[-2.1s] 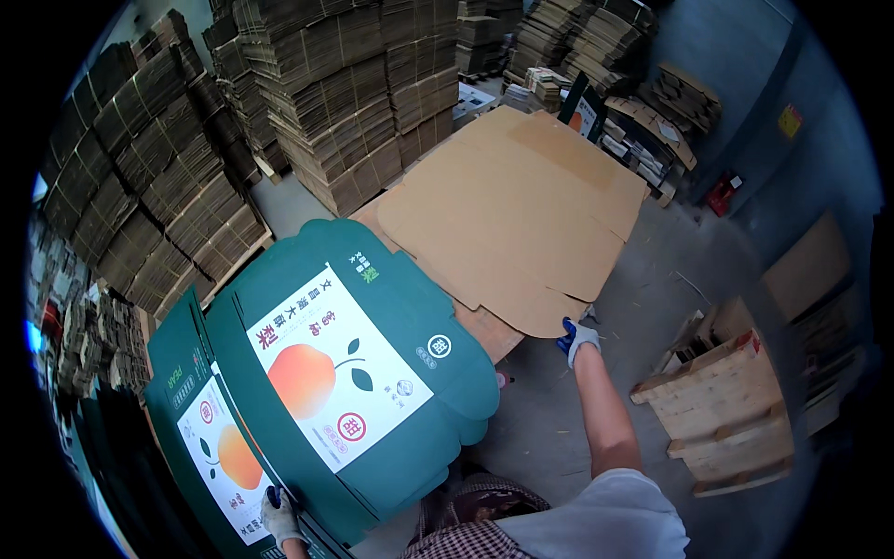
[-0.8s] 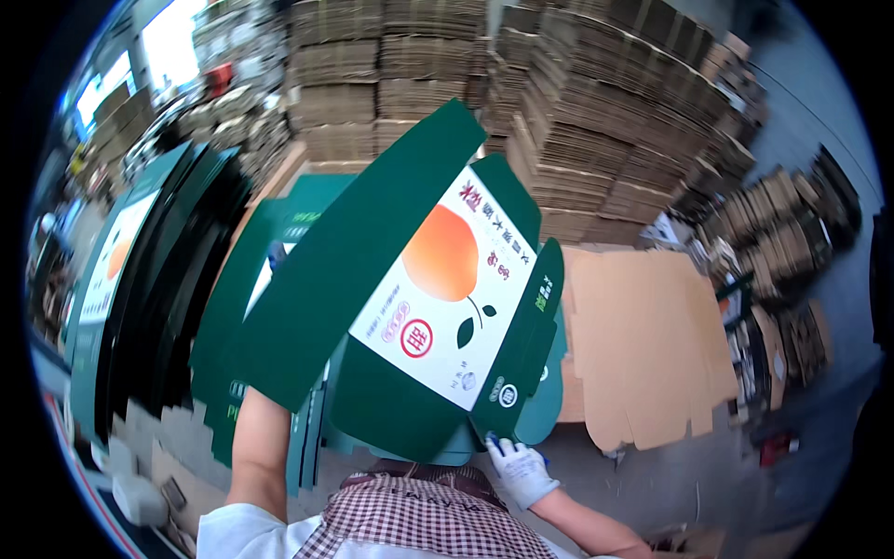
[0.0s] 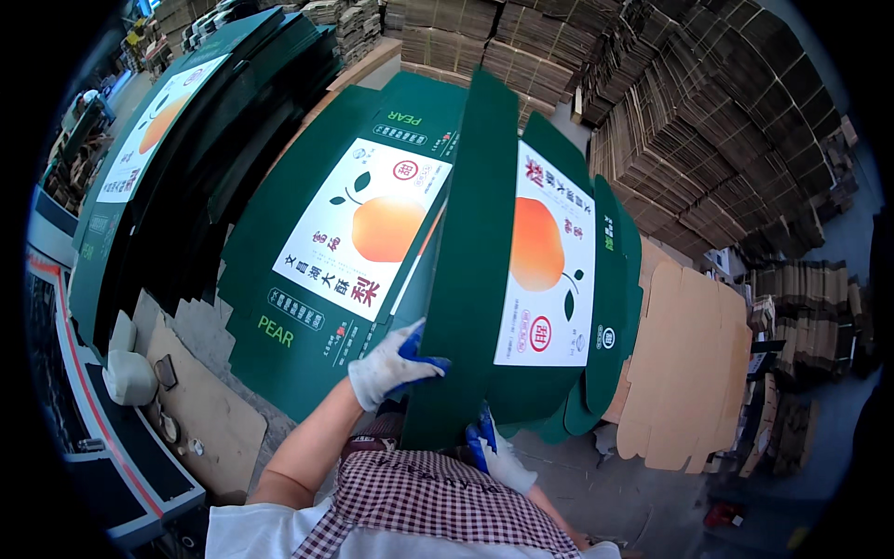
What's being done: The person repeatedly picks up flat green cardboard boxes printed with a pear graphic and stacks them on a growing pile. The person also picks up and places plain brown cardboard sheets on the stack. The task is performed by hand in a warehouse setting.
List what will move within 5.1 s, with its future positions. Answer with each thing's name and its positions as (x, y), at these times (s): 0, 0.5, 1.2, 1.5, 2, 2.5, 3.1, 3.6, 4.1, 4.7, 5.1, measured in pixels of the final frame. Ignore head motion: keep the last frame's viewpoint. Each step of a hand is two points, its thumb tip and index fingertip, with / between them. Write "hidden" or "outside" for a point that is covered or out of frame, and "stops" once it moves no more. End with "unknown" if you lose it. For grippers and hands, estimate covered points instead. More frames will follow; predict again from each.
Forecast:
narrow green pear-print carton blank with brown back: (517, 266) (554, 273) (531, 274) (530, 286) (534, 295) (520, 292) (525, 302) (527, 306) (529, 308) (529, 306) (527, 298)
left hand: (437, 377)/(441, 332) (441, 320)/(444, 284) (429, 384)/(430, 346) (402, 369)/(420, 324) (414, 290)/(412, 248) (422, 237)/(422, 205) (447, 219)/(450, 190) (446, 222)/(450, 192) (446, 223)/(451, 196) stops
right hand: (467, 443)/(480, 409) (523, 402)/(532, 378) (469, 416)/(480, 402) (475, 419)/(474, 404) (472, 422)/(477, 415) (454, 413)/(452, 408) (442, 414)/(444, 411) (443, 417)/(446, 415) (444, 420)/(448, 418) (443, 419)/(449, 417) (440, 415)/(449, 408)

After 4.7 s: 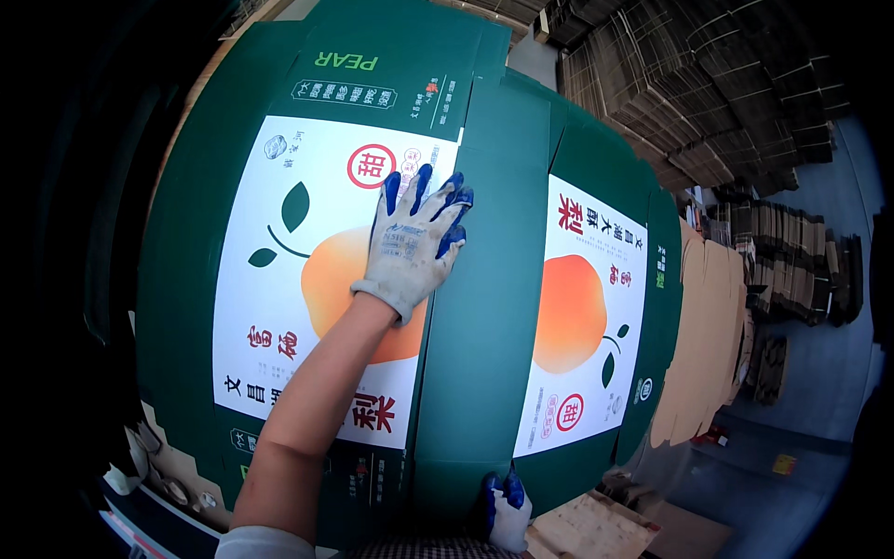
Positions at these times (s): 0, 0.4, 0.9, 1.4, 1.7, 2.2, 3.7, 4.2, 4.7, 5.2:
left hand: (453, 241)/(456, 203) (457, 232)/(459, 196) (463, 226)/(462, 191) (468, 224)/(470, 185) (501, 226)/(504, 180) (500, 228)/(503, 185) (459, 222)/(465, 186) (436, 355)/(434, 312) (461, 255)/(440, 202) (464, 231)/(442, 182)
right hand: (494, 478)/(494, 466) (495, 482)/(496, 465) (494, 485)/(500, 465) (493, 484)/(503, 464) (491, 484)/(501, 464) (499, 483)/(503, 461) (442, 424)/(455, 376) (447, 374)/(469, 328) (537, 211)/(555, 178) (517, 99)/(535, 86)

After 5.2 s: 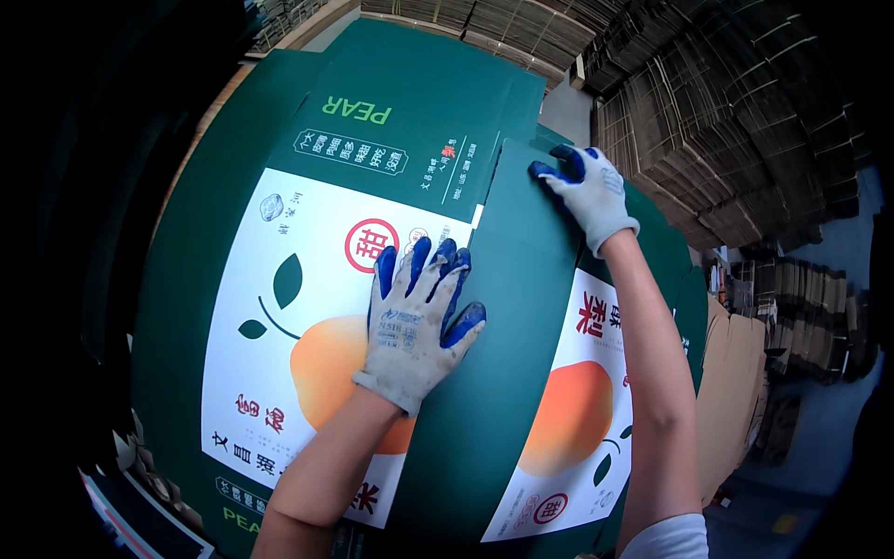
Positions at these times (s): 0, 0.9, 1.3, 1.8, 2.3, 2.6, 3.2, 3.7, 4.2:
left hand: (472, 323)/(452, 266) (474, 329)/(459, 277) (474, 330)/(459, 278) (473, 329)/(463, 275) (474, 330)/(461, 280) (475, 324)/(458, 274) (469, 310)/(457, 264) (455, 279)/(462, 239) (450, 291)/(457, 253)
right hand: (545, 168)/(565, 153) (590, 150)/(582, 140) (575, 149)/(567, 146) (563, 149)/(557, 149) (566, 154)/(558, 152) (560, 153)/(553, 153) (510, 265)/(495, 233) (470, 320)/(464, 285) (407, 550)/(387, 530)

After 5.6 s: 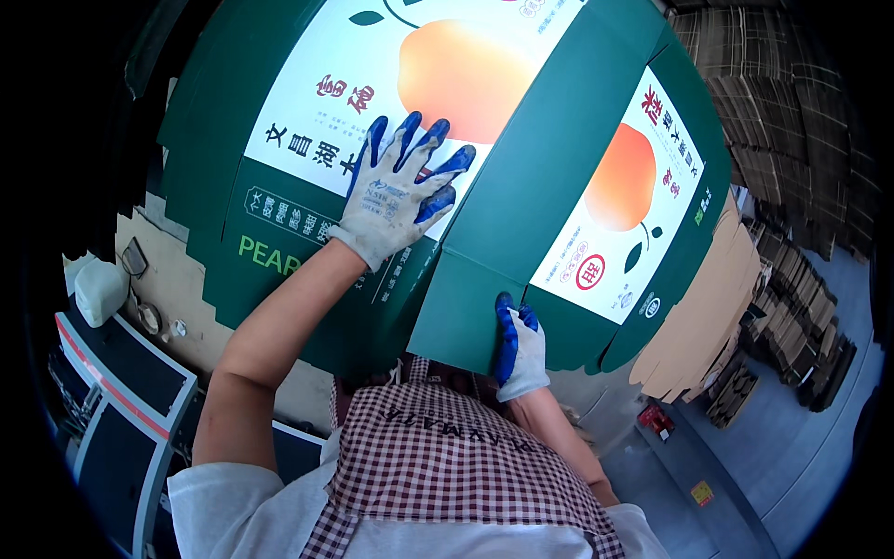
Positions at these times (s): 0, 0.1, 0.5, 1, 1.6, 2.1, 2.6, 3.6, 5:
left hand: (450, 198)/(463, 162) (452, 198)/(465, 162) (451, 201)/(463, 168) (453, 201)/(463, 169) (450, 200)/(459, 168) (451, 202)/(459, 170) (455, 205)/(461, 166) (460, 240)/(469, 205) (306, 151)/(260, 131)
right hand: (502, 299)/(501, 306) (500, 299)/(500, 306) (498, 297)/(495, 302) (498, 295)/(497, 308) (501, 297)/(495, 301) (498, 294)/(493, 297) (498, 291)/(490, 290) (512, 126)/(536, 90) (482, 219)/(520, 181)

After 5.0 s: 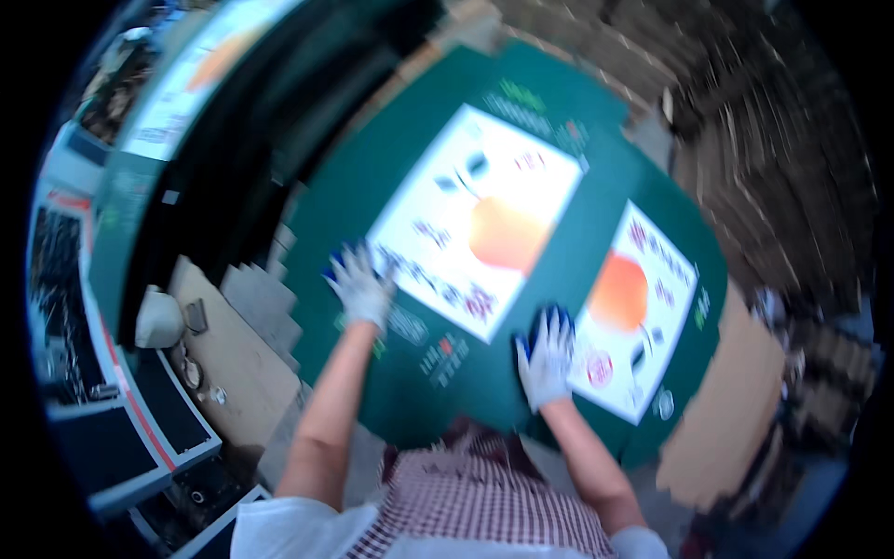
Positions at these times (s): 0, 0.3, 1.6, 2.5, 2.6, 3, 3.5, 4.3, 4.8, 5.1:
wide green carton blank printed PEAR: (210, 70) (210, 70) (518, 230) (507, 221) stops
narrow green pear-print carton blank with brown back: (726, 398) (726, 398) (726, 398) (727, 422) (718, 423) (658, 392) (700, 386) (645, 340) (652, 342) (652, 332)
left hand: (397, 273)/(364, 249) (386, 209)/(362, 162) (492, 338)/(497, 292) (580, 346)/(584, 322) (636, 374)/(626, 375) (583, 381)/(586, 368) (582, 399)/(579, 396) (542, 406)/(551, 387) (524, 435)/(542, 409) (530, 331)/(547, 292)
right hand: (520, 340)/(549, 311) (513, 312)/(546, 282) (554, 289)/(566, 285) (672, 471)/(670, 472) (643, 456)/(640, 448) (605, 484)/(610, 463) (727, 463)/(753, 444) (582, 448)/(599, 422) (594, 421)/(588, 396) (591, 416)/(585, 396)

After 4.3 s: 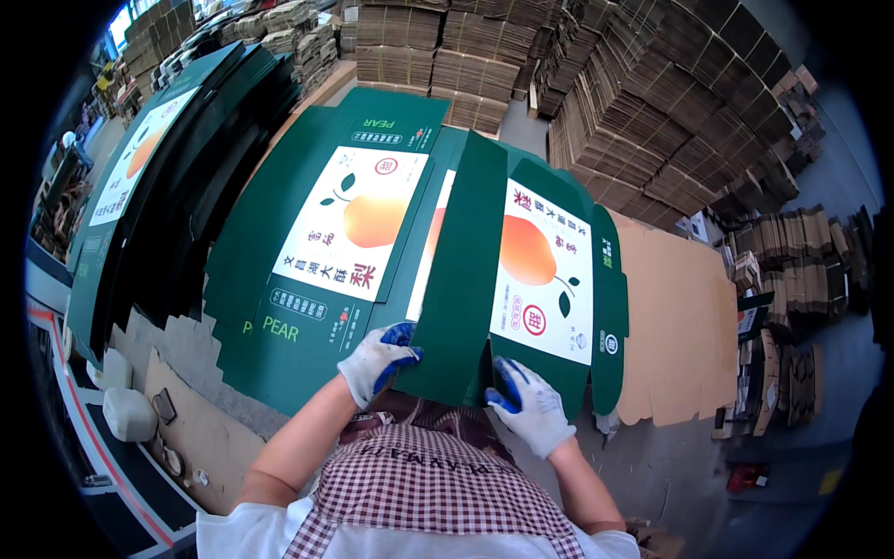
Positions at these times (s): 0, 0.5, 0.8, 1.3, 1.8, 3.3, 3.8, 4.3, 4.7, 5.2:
narrow green pear-print carton blank with brown back: (514, 266) (512, 249) (514, 244) (503, 236) (502, 252) (515, 275) (500, 257) (500, 256) (493, 250) (499, 246)
left hand: (425, 352)/(434, 336) (427, 392)/(437, 363) (408, 300)/(413, 264) (426, 264)/(423, 228) (435, 203)/(434, 182) (442, 216)/(444, 192) (445, 208)/(447, 189) (448, 204)/(449, 187) (449, 205)/(452, 187) (424, 286)/(426, 259)
right hand: (503, 395)/(507, 363) (512, 369)/(500, 351) (502, 363)/(493, 349) (485, 374)/(475, 364) (465, 400)/(462, 393) (464, 431)/(468, 418) (465, 400)/(464, 390) (467, 394)/(472, 390) (459, 384)/(465, 382) (448, 386)/(455, 387)

